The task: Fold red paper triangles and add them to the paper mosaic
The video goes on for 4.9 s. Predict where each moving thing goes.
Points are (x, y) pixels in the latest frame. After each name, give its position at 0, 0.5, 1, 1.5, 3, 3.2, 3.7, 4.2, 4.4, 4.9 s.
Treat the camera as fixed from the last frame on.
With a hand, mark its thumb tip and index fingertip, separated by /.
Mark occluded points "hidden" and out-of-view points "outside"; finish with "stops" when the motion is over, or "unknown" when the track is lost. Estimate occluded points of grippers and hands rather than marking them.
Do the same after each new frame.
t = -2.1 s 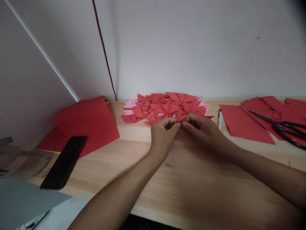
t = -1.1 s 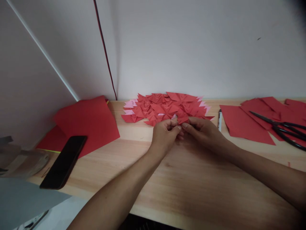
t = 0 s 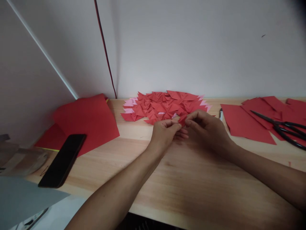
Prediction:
left hand: (182, 125)/(185, 128) (185, 126)/(186, 128) (183, 126)/(184, 128) (183, 127)/(184, 128) (182, 125)/(183, 128) (185, 125)/(183, 128) (178, 120)/(177, 122) (181, 122)/(180, 124) (182, 124)/(181, 125) (184, 123)/(184, 123)
right hand: (186, 121)/(187, 124) (186, 121)/(189, 125) (185, 120)/(188, 120) (182, 124)/(184, 131) (185, 127)/(188, 133) (185, 127)/(186, 133) (186, 120)/(188, 117) (183, 124)/(185, 121) (182, 125)/(185, 123) (185, 122)/(188, 121)

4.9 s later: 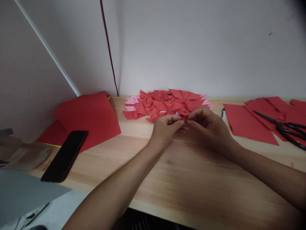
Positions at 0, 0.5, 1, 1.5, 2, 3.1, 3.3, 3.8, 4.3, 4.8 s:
left hand: (186, 121)/(187, 121) (186, 120)/(187, 121) (183, 120)/(185, 121) (181, 121)/(184, 122) (182, 119)/(185, 123) (183, 122)/(183, 126) (182, 121)/(182, 125) (182, 121)/(181, 124) (182, 121)/(181, 123) (182, 120)/(181, 120)
right hand: (187, 121)/(190, 119) (187, 121)/(189, 119) (187, 121)/(185, 119) (187, 122)/(185, 120) (186, 122)/(184, 121) (184, 123)/(188, 127) (184, 123)/(188, 128) (184, 124)/(188, 129) (184, 123)/(187, 129) (183, 123)/(185, 130)

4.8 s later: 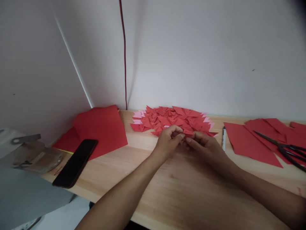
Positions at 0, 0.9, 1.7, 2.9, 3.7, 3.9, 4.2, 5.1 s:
small folded red paper piece: (187, 135) (187, 133) (187, 131) (184, 129) stops
left hand: (185, 136)/(184, 136) (186, 133)/(182, 133) (186, 133)/(178, 131) (177, 123)/(172, 124) (184, 133)/(179, 126) (183, 132)/(180, 126) (178, 129)/(174, 126) (176, 128)/(173, 127)
right hand: (185, 139)/(188, 146) (185, 141)/(185, 145) (189, 134)/(190, 140) (189, 133)/(190, 140) (191, 131)/(187, 134) (192, 131)/(190, 135) (192, 130)/(191, 135) (192, 131)/(192, 137)

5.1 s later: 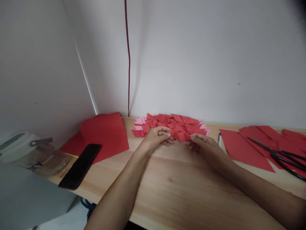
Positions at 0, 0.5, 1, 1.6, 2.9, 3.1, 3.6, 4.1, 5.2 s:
small folded red paper piece: (181, 135) (178, 137) (175, 140) (176, 141) (173, 147) (174, 147) (174, 149) (175, 149) (180, 152)
left hand: (174, 133)/(171, 133) (168, 133)/(164, 136) (168, 135)/(163, 137) (167, 135)/(163, 137) (157, 144)/(157, 145) (157, 144)/(157, 145) (159, 144)/(156, 147) (168, 136)/(169, 136) (173, 149)/(178, 150)
right hand: (189, 136)/(189, 142) (188, 136)/(189, 142) (188, 136)/(186, 137) (185, 138)/(189, 147) (190, 149)/(197, 152) (191, 150)/(197, 153) (190, 151)/(197, 154) (190, 152)/(196, 154) (203, 132)/(207, 137)

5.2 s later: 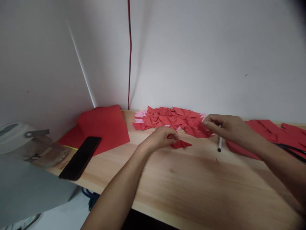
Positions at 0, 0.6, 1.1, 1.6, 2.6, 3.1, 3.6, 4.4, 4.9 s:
small folded red paper piece: (181, 144) (180, 146) (180, 148) (183, 151) (182, 154) (184, 148) (183, 147) (183, 152) (182, 152)
white pen with black end: (220, 141) (212, 142) (252, 136) (215, 151) (205, 150) (207, 150) (208, 154) (206, 151) (205, 152)
left hand: (174, 142)/(179, 142) (175, 146)/(177, 145) (175, 147)/(180, 147) (179, 150)/(184, 147) (177, 152)/(186, 151) (178, 149)/(183, 146) (178, 148)/(181, 141) (179, 152)/(184, 145) (180, 152)/(183, 145)
right hand: (204, 124)/(208, 130) (220, 122)/(223, 129) (229, 134)/(235, 135) (194, 141)/(195, 147) (189, 150)/(188, 154) (190, 151)/(191, 156) stops

